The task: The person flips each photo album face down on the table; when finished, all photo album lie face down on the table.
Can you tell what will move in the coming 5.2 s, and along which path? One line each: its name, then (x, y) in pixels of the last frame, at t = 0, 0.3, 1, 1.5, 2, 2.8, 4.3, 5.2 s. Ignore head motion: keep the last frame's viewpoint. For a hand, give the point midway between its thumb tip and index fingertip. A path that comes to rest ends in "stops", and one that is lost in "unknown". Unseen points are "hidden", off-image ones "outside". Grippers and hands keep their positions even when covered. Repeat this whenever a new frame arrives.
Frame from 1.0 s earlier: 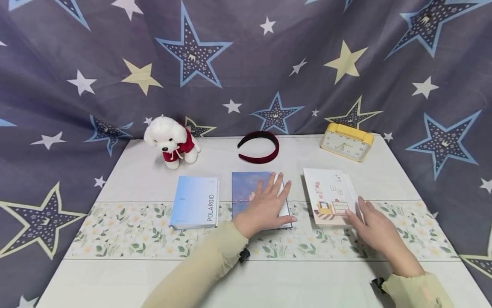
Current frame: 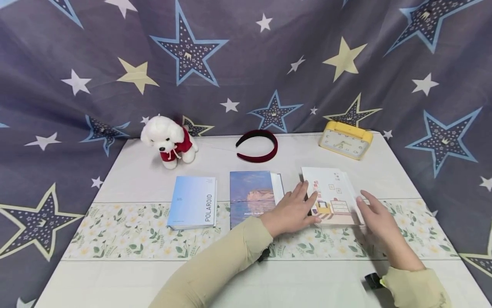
white illustrated photo album: (329, 196) (329, 196) (329, 195) (325, 193) (321, 191) (310, 188) (324, 194) (318, 197)
right hand: (356, 193) (361, 196) (361, 191) (348, 187) (331, 190) (315, 201) (332, 208) (328, 213)

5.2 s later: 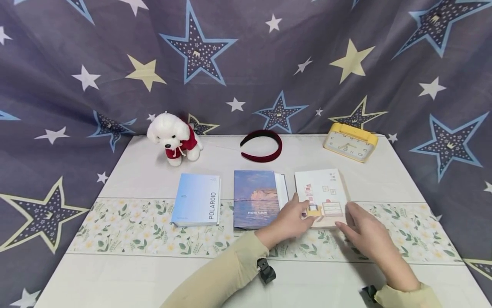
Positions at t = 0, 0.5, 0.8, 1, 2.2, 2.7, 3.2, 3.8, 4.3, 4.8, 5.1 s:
left hand: (306, 208) (276, 199) (260, 202) (254, 205) (249, 206) (253, 201) (255, 194) (250, 193) (236, 191) (237, 202) (240, 204)
right hand: (332, 214) (295, 207) (282, 206) (279, 204) (286, 198) (277, 202) (266, 210) (258, 219) (264, 214) (269, 213) (269, 212)

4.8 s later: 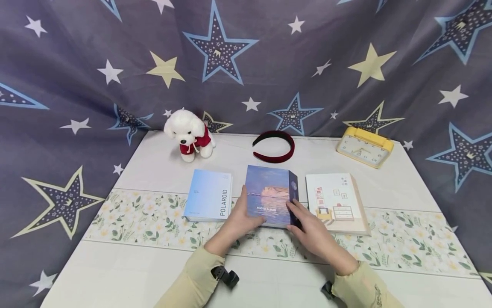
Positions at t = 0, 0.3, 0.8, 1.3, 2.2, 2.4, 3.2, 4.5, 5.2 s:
light blue Polaroid photo album: (208, 195) (208, 195) (208, 195) (208, 195) (208, 195) (208, 195) (210, 195) (211, 190) (215, 188)
left hand: (250, 200) (252, 203) (255, 208) (234, 202) (206, 201) (207, 200) (207, 199) (210, 196) (211, 187)
right hand: (281, 213) (281, 212) (279, 213) (258, 213) (226, 208) (221, 207) (222, 204) (231, 195) (217, 202)

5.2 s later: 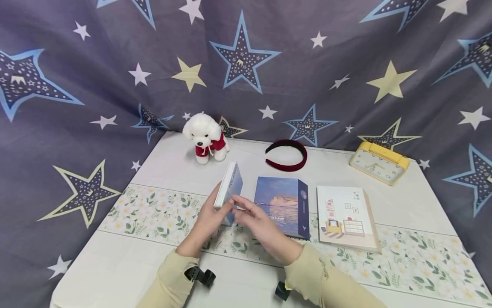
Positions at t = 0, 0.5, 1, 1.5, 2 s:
left hand: (224, 189) (213, 188) (211, 191) (212, 199) (213, 200)

